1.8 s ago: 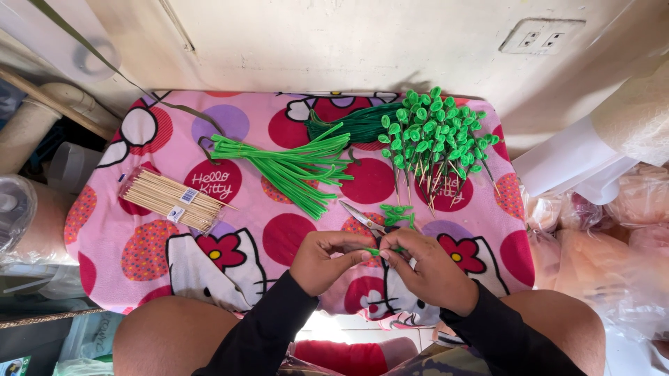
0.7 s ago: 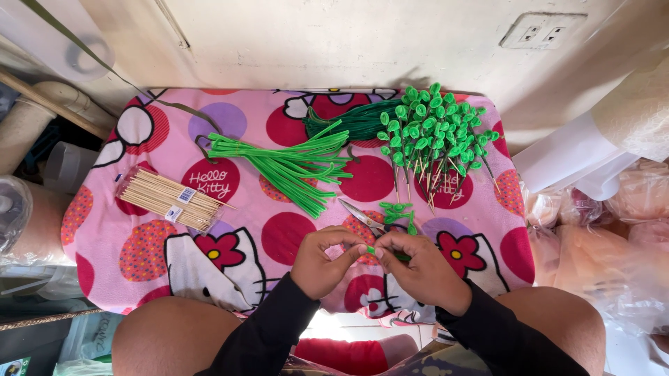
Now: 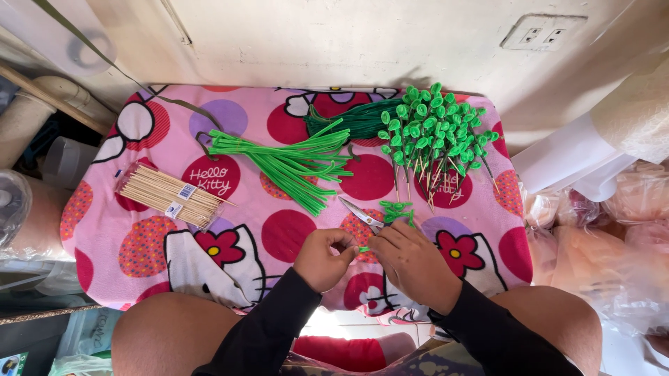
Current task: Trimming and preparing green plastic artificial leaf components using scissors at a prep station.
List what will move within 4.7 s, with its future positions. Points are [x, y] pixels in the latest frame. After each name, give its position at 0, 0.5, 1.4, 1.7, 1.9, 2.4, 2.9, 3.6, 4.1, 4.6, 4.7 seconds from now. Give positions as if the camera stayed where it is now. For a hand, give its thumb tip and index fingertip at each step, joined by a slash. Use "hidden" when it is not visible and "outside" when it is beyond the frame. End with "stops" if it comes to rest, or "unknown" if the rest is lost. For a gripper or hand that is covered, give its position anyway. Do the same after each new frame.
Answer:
short green pipe cleaner piece: [364, 250] [368, 230] [376, 232] [371, 223] [366, 223] [367, 277] [379, 254] [383, 228] [374, 251] [391, 221] [386, 227]
left hand: [356, 250]/[360, 249] [360, 249]/[364, 249] [370, 262]/[374, 261] [365, 250]/[368, 250] [365, 253]/[368, 253] [359, 255]/[358, 256] [358, 261]/[357, 260] [368, 244]/[368, 243] [356, 264]/[359, 264] [367, 242]/[367, 226] [373, 246]/[372, 228]
right hand: [373, 247]/[371, 248] [371, 244]/[367, 246] [373, 248]/[368, 249] [369, 250]/[367, 245] [367, 251]/[365, 248] [366, 256]/[363, 257] [367, 257]/[366, 263] [368, 246]/[366, 248] [369, 263]/[368, 264] [383, 228]/[379, 228] [380, 233]/[376, 234]

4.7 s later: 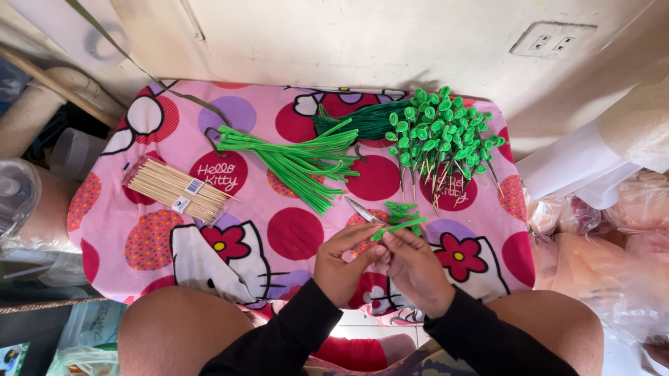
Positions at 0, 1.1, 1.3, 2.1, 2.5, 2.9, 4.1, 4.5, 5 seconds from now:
short green pipe cleaner piece: [393, 228] [378, 249] [381, 240] [378, 231] [380, 232] [376, 243] [366, 246] [368, 241] [363, 237]
left hand: [380, 245]/[380, 227] [365, 256]/[364, 252] [368, 255]/[366, 251] [369, 234]/[372, 234] [372, 238]/[374, 240] [373, 255]/[375, 258] [356, 246]/[361, 245] stops
right hand: [387, 234]/[383, 235] [375, 254]/[373, 257] [377, 249]/[377, 257] [380, 239]/[377, 244] [383, 241]/[380, 243] [381, 243]/[374, 243] [373, 246]/[367, 244] [371, 245]/[372, 252] [368, 239]/[364, 229]

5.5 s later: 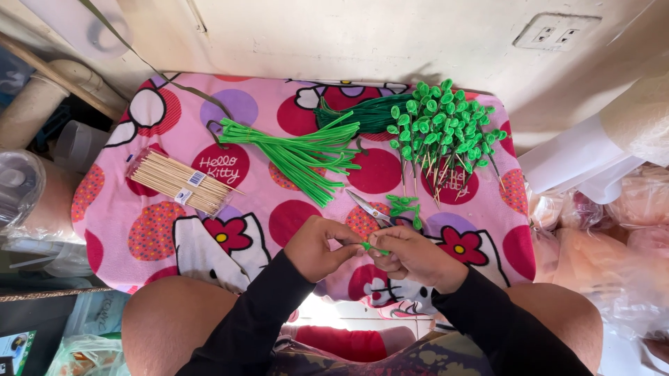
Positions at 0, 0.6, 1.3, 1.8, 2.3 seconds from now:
short green pipe cleaner piece: [371, 248] [368, 247] [418, 213] hidden hidden
left hand: [361, 249]/[369, 247] [360, 252]/[365, 254] [330, 223]/[331, 219] [244, 202]/[248, 196] [230, 186]/[241, 186]
right hand: [371, 245]/[382, 251] [373, 250]/[367, 244] [425, 206]/[419, 204] [417, 224]/[417, 196] [409, 233]/[411, 203]

